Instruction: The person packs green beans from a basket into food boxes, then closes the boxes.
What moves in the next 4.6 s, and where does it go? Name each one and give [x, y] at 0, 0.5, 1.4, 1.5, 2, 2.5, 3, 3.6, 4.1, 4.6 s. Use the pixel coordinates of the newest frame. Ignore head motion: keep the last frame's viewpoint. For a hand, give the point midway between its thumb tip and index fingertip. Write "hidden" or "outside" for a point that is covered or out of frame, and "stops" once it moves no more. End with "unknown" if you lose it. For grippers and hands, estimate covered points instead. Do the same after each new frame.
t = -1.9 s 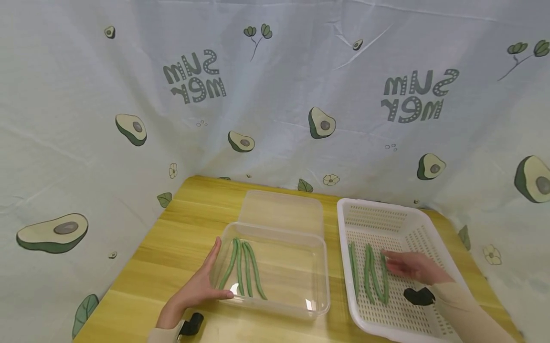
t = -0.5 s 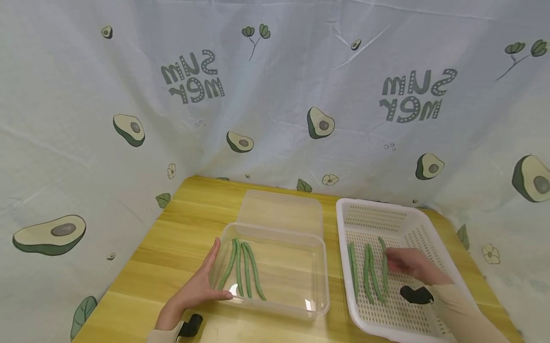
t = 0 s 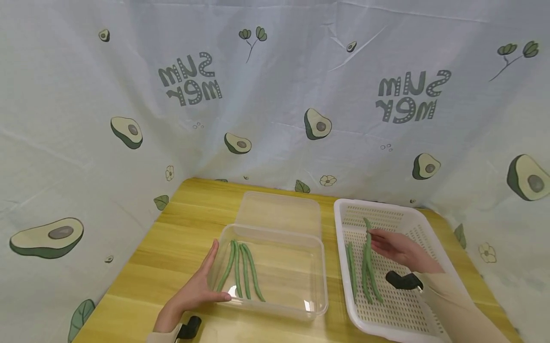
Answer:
green bean: [369, 250] [339, 232] [278, 247] [273, 250] [265, 261] [261, 271] stops
right hand: [383, 232] [352, 218] [287, 234] [283, 237] [275, 250] [279, 250] [293, 240] [342, 226] [375, 247] [387, 256]

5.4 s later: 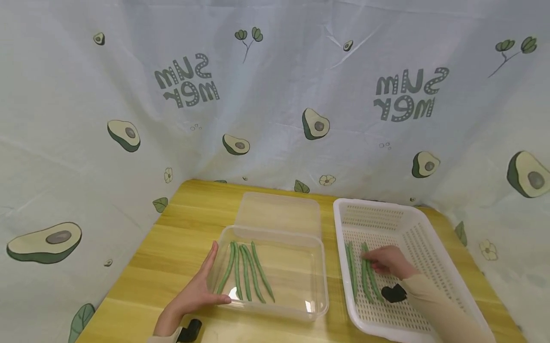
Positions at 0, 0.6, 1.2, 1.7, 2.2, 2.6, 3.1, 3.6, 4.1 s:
green bean: [370, 272] [375, 275] [382, 266] [371, 251] [338, 244] [301, 248] [278, 260] [274, 268] [280, 278]
right hand: [377, 262] [379, 262] [389, 252] [377, 235] [346, 228] [311, 233] [287, 247] [282, 257] [293, 247]

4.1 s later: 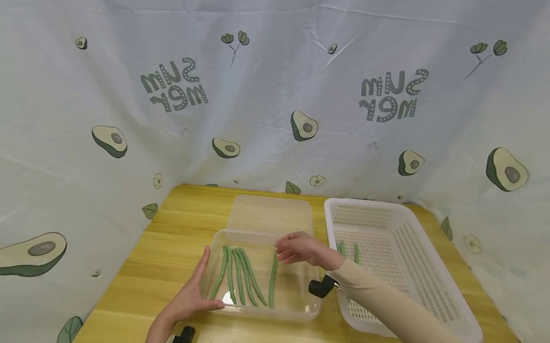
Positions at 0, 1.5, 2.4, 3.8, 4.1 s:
green bean: [357, 255] [357, 255] [357, 273] [359, 247] [348, 241]
right hand: [286, 247] [368, 250] [367, 262] [366, 233] [356, 227]

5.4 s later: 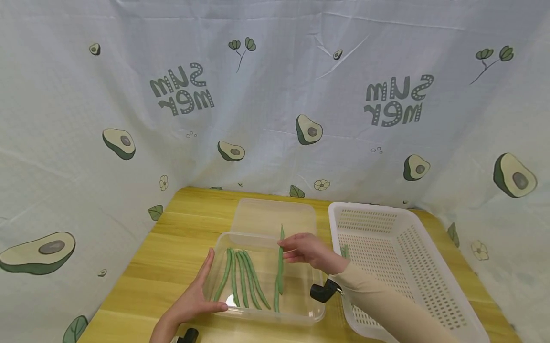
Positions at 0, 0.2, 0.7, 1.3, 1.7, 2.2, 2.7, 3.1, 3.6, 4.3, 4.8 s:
green bean: [281, 259] [277, 265] [269, 277] stops
green bean: [347, 252] [347, 252] [347, 252] [347, 252] [347, 252] [347, 252] [343, 265] [345, 265] [359, 254] [357, 244] [339, 241]
right hand: [289, 248] [284, 256] [286, 262] [330, 230] [360, 236] [362, 255] [357, 263] [359, 263] [370, 249] [368, 234] [350, 227]

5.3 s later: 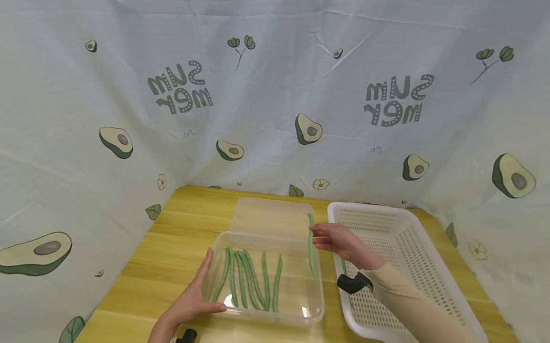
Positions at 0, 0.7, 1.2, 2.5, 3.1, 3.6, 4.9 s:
green bean: [310, 245] [282, 266] [279, 272] [272, 281] stops
green bean: [344, 267] [344, 267] [344, 267] [344, 267] [344, 267] [344, 268] [345, 245]
right hand: [322, 231] [292, 250] [292, 259] [353, 236] [355, 264] [356, 267] [356, 228]

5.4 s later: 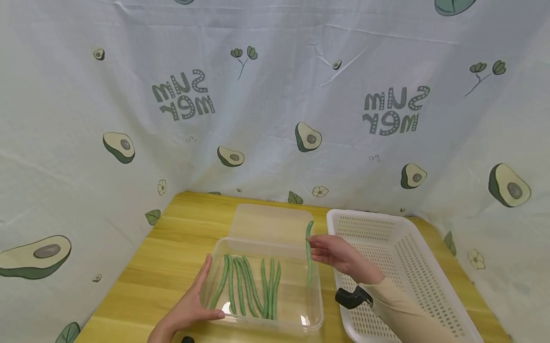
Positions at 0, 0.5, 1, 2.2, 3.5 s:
green bean: [308, 253] [284, 269] [282, 277] [265, 289] [265, 289]
left hand: [225, 285] [225, 286] [224, 286] [225, 287] [258, 205]
right hand: [319, 242] [294, 255] [292, 263] [296, 261] [307, 219]

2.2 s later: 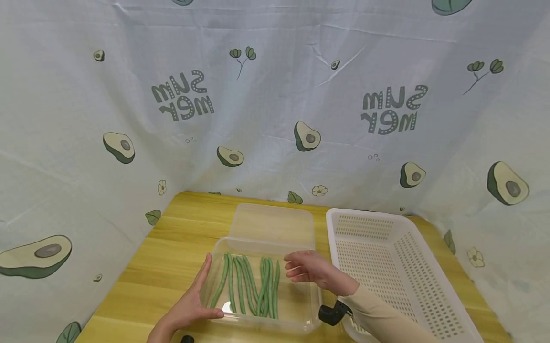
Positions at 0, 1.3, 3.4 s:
clear plastic box lid: [272, 227] [272, 227] [270, 205]
left hand: [225, 286] [257, 205] [235, 184]
right hand: [295, 260] [307, 218] [332, 208]

